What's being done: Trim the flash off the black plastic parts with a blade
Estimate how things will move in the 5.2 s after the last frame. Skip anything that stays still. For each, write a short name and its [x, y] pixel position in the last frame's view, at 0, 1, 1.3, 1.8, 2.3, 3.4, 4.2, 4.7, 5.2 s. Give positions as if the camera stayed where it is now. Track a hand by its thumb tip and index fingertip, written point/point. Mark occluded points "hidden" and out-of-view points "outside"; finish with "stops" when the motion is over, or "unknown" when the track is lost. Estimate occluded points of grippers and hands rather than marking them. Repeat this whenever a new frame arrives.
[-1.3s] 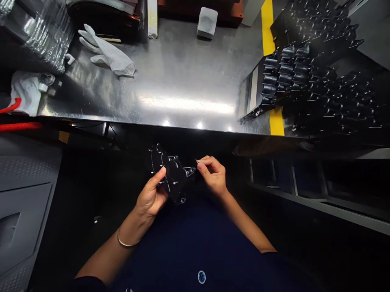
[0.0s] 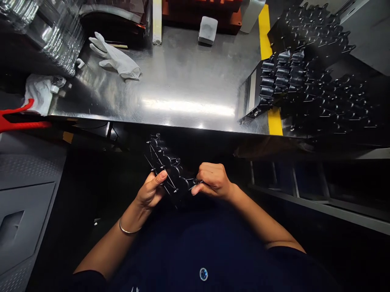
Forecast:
black scalloped plastic housing: [167, 170] [171, 160] [164, 162] [167, 166] stops
slim metal trimming blade: [199, 182] [207, 160] [208, 162] [199, 152] [197, 173] [201, 154] [194, 160] [197, 165] [198, 163]
left hand: [169, 171]/[171, 169] [175, 175]/[176, 166] [173, 164]/[171, 167] [171, 174]/[171, 171] [174, 174]/[177, 174] [163, 167]/[163, 161] [169, 168]/[168, 163] [169, 171]/[167, 164] [175, 170]/[171, 171]
right hand: [189, 194]/[201, 187] [193, 163]/[193, 155] [196, 159]/[194, 163] [199, 158]/[195, 159] [190, 179]/[201, 176] [202, 156]/[195, 164] [198, 160]/[192, 164] [197, 167]/[189, 167] [197, 164]/[190, 165]

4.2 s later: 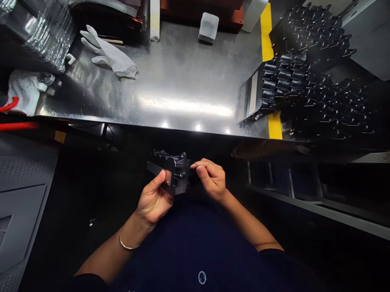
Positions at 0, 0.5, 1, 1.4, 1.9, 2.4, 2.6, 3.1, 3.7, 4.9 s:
black scalloped plastic housing: [169, 171] [166, 171] [166, 172] [156, 168] [138, 167] [149, 164] [151, 164] [166, 169] [169, 169] [174, 172]
slim metal trimming blade: [193, 166] [197, 172] [197, 169] [197, 165] [191, 174] [208, 169] [212, 171] [219, 168] [218, 172] [202, 173]
left hand: [166, 173]/[166, 168] [167, 176]/[165, 170] [173, 176]/[169, 178] [169, 182]/[168, 185] [168, 180]/[173, 178] [170, 172]/[172, 173] [172, 172]/[173, 175] [176, 175]/[175, 176] [173, 173]/[174, 172] [169, 166]/[171, 170]
right hand: [197, 167]/[190, 170] [196, 174]/[188, 174] [196, 170]/[189, 170] [198, 163]/[191, 168] [189, 174]/[186, 186] [194, 167]/[190, 169] [189, 169]/[193, 175] [195, 182]/[204, 180] [196, 197]/[208, 194] [185, 178]/[181, 163]

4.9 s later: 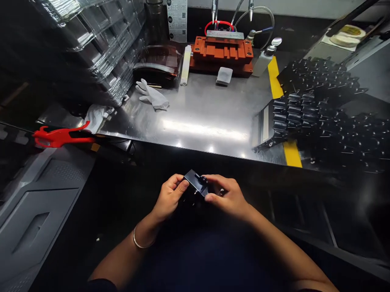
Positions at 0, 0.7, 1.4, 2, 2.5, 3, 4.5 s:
black scalloped plastic housing: [195, 187] [202, 212] [202, 213] [200, 208] [201, 208] [203, 209] [194, 205]
slim metal trimming blade: [221, 191] [216, 191] [213, 207] [214, 202] [213, 203] [229, 205] [232, 196]
left hand: [191, 182]/[191, 186] [203, 198]/[202, 201] [202, 197]/[202, 199] [197, 190]/[196, 193] [198, 192]/[197, 194] [202, 193]/[198, 196] [198, 176]/[193, 186]
right hand: [205, 193]/[201, 180] [213, 192]/[212, 199] [214, 208]/[225, 222] [217, 199]/[217, 210] [215, 201]/[218, 214] [209, 225]/[225, 219] [213, 190]/[213, 199]

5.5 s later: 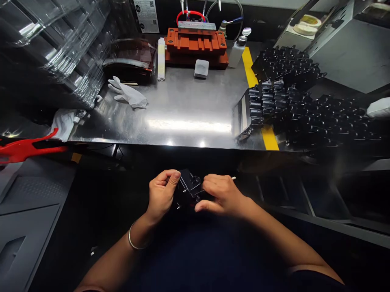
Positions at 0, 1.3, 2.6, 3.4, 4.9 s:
black scalloped plastic housing: [189, 188] [143, 103] stops
black scalloped plastic housing: [248, 113] [211, 133] [195, 165] [192, 165] [190, 165]
slim metal trimming blade: [216, 186] [237, 165] [233, 143] [230, 147] [233, 150]
left hand: [180, 173]/[180, 176] [189, 153]/[196, 150] [190, 170]/[188, 179] [187, 170]/[186, 177] [185, 170]/[184, 177]
right hand: [197, 209]/[209, 201] [230, 143]/[229, 144] [208, 138]/[213, 144] [208, 141]/[213, 147] [207, 153]/[215, 158]

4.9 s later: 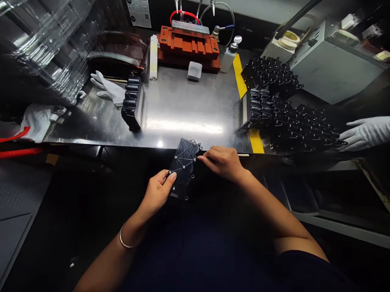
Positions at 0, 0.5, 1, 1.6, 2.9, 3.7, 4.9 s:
black scalloped plastic housing: [183, 169] [183, 167] [183, 167] [183, 167] [163, 177] [160, 193] [140, 184]
slim metal trimming blade: [224, 154] [224, 154] [223, 156] [220, 165] [203, 176] [181, 185] [182, 178]
left hand: [178, 174]/[176, 180] [178, 173]/[176, 179] [179, 172]/[176, 178] [179, 172]/[176, 179] [164, 188]/[166, 182] [157, 190]/[156, 178] [162, 180]/[136, 165]
right hand: [200, 157]/[207, 161] [198, 157]/[206, 160] [198, 156]/[205, 160] [201, 159]/[203, 164] [196, 173]/[193, 168] [180, 188]/[175, 185] [184, 178]/[183, 181]

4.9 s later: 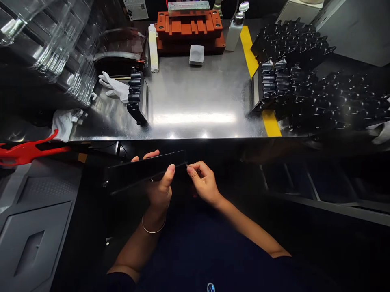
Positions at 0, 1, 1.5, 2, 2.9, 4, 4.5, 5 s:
black scalloped plastic housing: [146, 172] [160, 167] [165, 164] [177, 187] [170, 202] [178, 186] [186, 176] [187, 176]
slim metal trimming blade: [188, 167] [190, 181] [194, 187] [206, 147] [223, 163] [205, 156] [224, 163] [223, 165]
right hand: [190, 166]/[190, 170] [191, 186]/[186, 185] [193, 186]/[189, 185] [203, 151]/[201, 152] [213, 179]/[209, 176] [205, 159]/[203, 164] [200, 181]/[214, 176] [200, 182]/[216, 179]

